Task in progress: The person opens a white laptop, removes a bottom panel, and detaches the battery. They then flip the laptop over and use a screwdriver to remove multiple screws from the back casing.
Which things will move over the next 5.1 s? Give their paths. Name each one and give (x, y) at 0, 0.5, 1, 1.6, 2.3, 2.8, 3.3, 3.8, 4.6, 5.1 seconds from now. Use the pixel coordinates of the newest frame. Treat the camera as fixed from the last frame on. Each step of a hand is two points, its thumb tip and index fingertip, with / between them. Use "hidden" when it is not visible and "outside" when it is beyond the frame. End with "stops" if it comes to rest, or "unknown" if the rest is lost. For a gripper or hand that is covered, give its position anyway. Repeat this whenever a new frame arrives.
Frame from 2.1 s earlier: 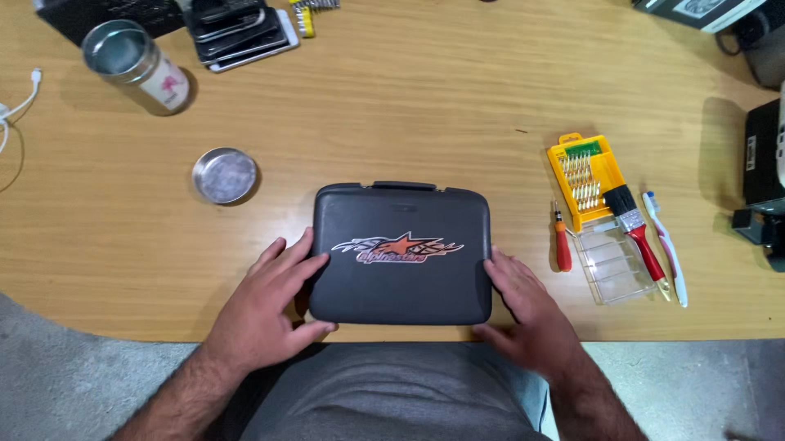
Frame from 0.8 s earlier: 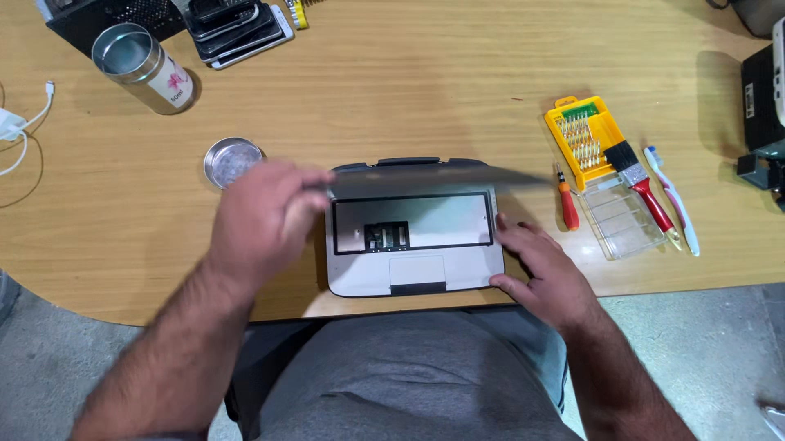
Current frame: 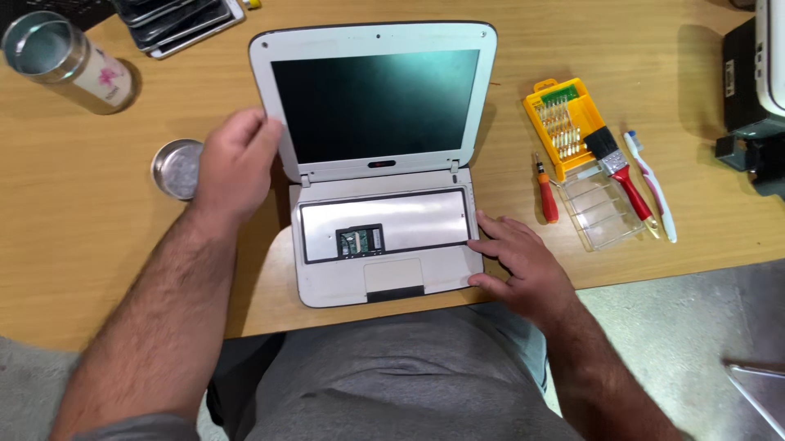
small white laptop with black outer shell: (380, 190) (374, 187) (372, 185) (371, 184) (372, 186) (373, 186) (373, 187) (374, 185) (371, 177) (371, 177)
red and orange screwdriver: (546, 195) (546, 195) (546, 195) (557, 190) (491, 213) (491, 214) (479, 210) (479, 207) (478, 202) (478, 216)
left hand: (275, 122)/(281, 134) (287, 157)/(288, 133) (289, 164)/(283, 138) (284, 149)/(280, 132) (285, 154)/(286, 136) (286, 155)/(286, 136) (288, 155)/(287, 135) (290, 155)/(288, 142) (444, 227)/(457, 198) (481, 233)/(463, 209)
right hand: (465, 281)/(470, 242) (459, 287)/(463, 246) (531, 215)/(550, 192) (551, 193)/(575, 177) (490, 217)/(503, 196) (488, 218)/(500, 196) (478, 214)/(480, 196) (470, 209)/(452, 212) (493, 201)/(484, 186) (463, 229)/(466, 198)

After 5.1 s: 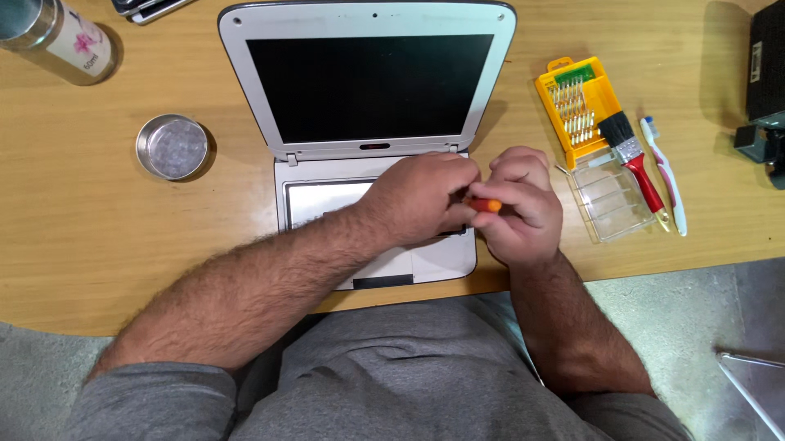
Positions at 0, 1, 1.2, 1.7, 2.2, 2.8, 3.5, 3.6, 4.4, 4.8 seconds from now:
red and orange screwdriver: (483, 205) (482, 191) (479, 200) (480, 193) (486, 187) (503, 188) (511, 183) (513, 181) (515, 183) (508, 195)
silver cover panel with black rim: (334, 198) (334, 198) (334, 198) (334, 198) (334, 198) (334, 198) (334, 198) (334, 198) (334, 198) (383, 212)
left hand: (486, 223)/(468, 197) (474, 202)/(472, 197) (482, 217)/(469, 195) (477, 204)/(475, 198) (456, 191)/(451, 185) (449, 205)/(440, 199) (438, 191)/(426, 196) (416, 199)/(406, 210) (171, 157)/(165, 151) (335, 258)/(328, 226)
right hand: (469, 220)/(473, 186) (495, 197)/(480, 181) (481, 225)/(485, 188) (495, 198)/(488, 184) (497, 189)/(496, 172) (518, 189)/(532, 174) (532, 181)/(554, 173) (537, 183)/(555, 169) (532, 184)/(549, 167) (489, 184)/(491, 178)

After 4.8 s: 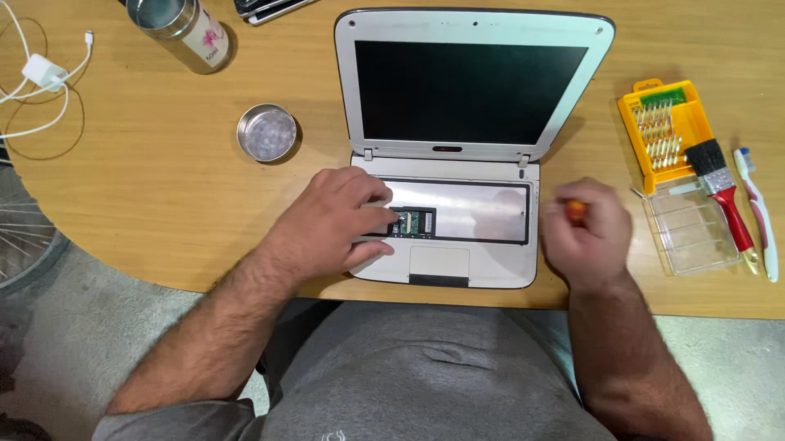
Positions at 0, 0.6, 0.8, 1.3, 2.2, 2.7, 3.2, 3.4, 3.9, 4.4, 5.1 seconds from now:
red and orange screwdriver: (574, 211) (540, 209) (543, 209) (541, 211) (564, 202) (595, 197) (545, 213) (536, 213) (534, 218) (538, 221) (566, 204)
silver cover panel with black rim: (448, 211) (441, 231) (445, 238) (381, 223) (161, 164) stops
left hand: (393, 250)/(390, 219) (398, 243)/(382, 224) (401, 243)/(378, 226) (299, 249)/(303, 259) (132, 200)/(129, 194) (153, 196)/(121, 184) (343, 149)/(322, 99) (358, 135)/(355, 106) (353, 141)/(359, 117) stops
right hand: (554, 199)/(558, 192) (509, 208)/(520, 196) (513, 204)/(520, 194) (513, 209)/(517, 198) (552, 199)/(548, 187) (581, 203)/(583, 180) (508, 219)/(525, 203) (508, 213)/(526, 209) (514, 209)/(526, 216) (515, 208)/(526, 222) (555, 212)/(563, 200)

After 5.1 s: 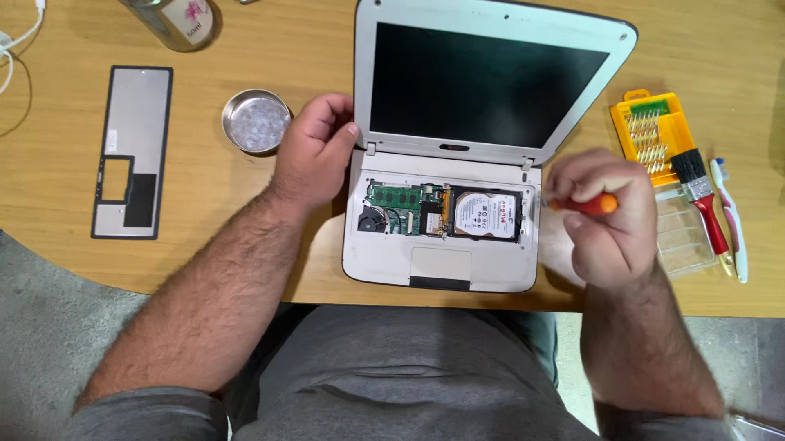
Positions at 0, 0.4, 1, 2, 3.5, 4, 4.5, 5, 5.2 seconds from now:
small white laptop with black outer shell: (453, 164) (449, 164) (446, 163) (428, 195) (511, 187) (330, 164) (427, 195) (447, 199) (449, 199)
red and orange screwdriver: (586, 205) (513, 155) (504, 162) (627, 221) (642, 250) (508, 219) (547, 191) (552, 196) (552, 196)
long black laptop battery: hidden hidden hidden hidden hidden (401, 90) (467, 136) stops
left hand: (354, 127)/(360, 110) (353, 125)/(361, 109) (359, 143)/(369, 116) (366, 149)/(358, 133) (441, 240)/(412, 157) (237, 232)/(243, 134) (349, 225)/(348, 164) (372, 230)/(358, 186) (374, 232)/(352, 185)
right hand: (573, 212)/(586, 200) (493, 162)/(502, 134) (490, 168)/(496, 138) (585, 226)/(593, 209) (627, 283)/(600, 178) (475, 220)/(468, 181) (519, 188)/(521, 157) (527, 192)/(533, 163) (528, 194)/(533, 164)

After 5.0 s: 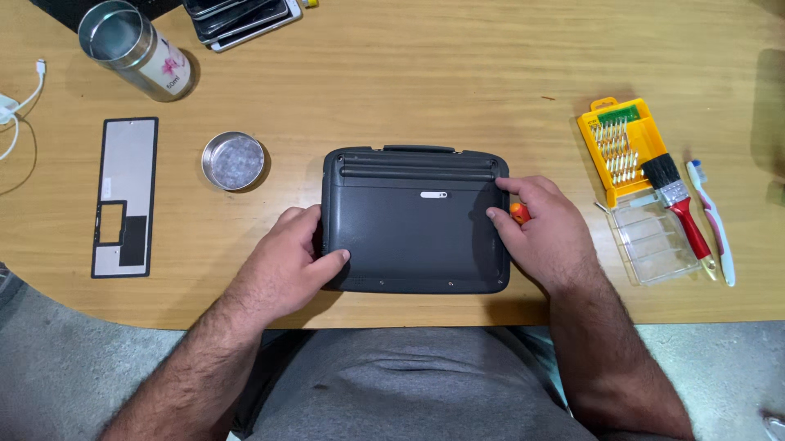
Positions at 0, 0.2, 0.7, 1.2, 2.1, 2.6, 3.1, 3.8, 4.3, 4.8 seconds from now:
red and orange screwdriver: (519, 212) (519, 212) (480, 183) (475, 184) (496, 194) (496, 195) (492, 188) (527, 169) (519, 172) (529, 166)
long black laptop battery: (417, 169) (417, 169) (426, 173) (431, 169) (423, 170) (423, 172) (418, 173) (420, 138) (300, 50) (344, 98)
left hand: (343, 256)/(331, 213) (344, 258)/(325, 213) (414, 197)/(419, 161) (421, 192)/(427, 155) (406, 193)/(402, 172) (405, 179)/(399, 173) (408, 191)/(404, 166) (392, 144)/(384, 138) (321, 108)/(281, 61) (324, 128)/(331, 80)
right hand: (494, 210)/(498, 180) (495, 211)/(498, 182) (444, 194)/(488, 154) (441, 193)/(467, 146) (478, 191)/(479, 160) (479, 187)/(480, 168) (473, 190)/(479, 170) (492, 161)/(503, 123) (489, 169)/(488, 151) (502, 169)/(502, 143)

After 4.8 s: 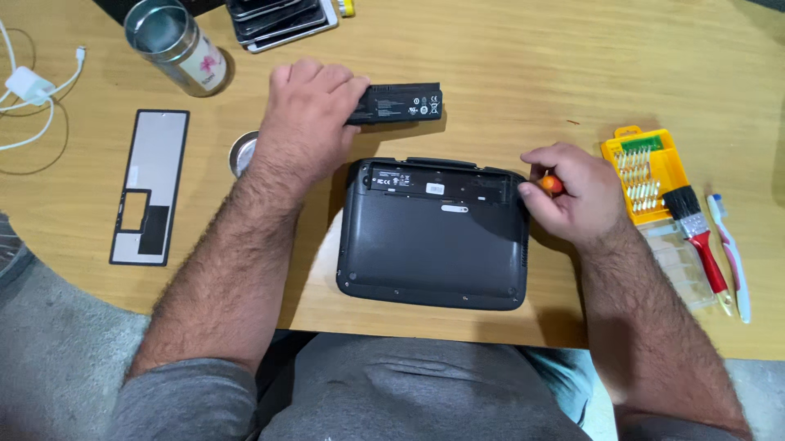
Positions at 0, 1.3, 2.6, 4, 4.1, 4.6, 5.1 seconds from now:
small white laptop with black outer shell: (434, 234) (431, 231) (429, 261) stops
red and orange screwdriver: (551, 184) (512, 145) (479, 197) (464, 204) (467, 205) stops
long black laptop battery: (374, 104) (363, 118) stops
left hand: (351, 132)/(362, 86) (394, 168)/(416, 153) (392, 201)/(408, 188) (485, 221)/(470, 200) (484, 226)/(472, 197) (480, 218)/(483, 172) (480, 222)/(488, 167)
right hand: (524, 184)/(525, 160) (522, 142)/(529, 126) (468, 204)/(470, 185) (466, 212)/(460, 192) (468, 207)/(463, 193) (471, 212)/(473, 201) (463, 221)/(469, 200)

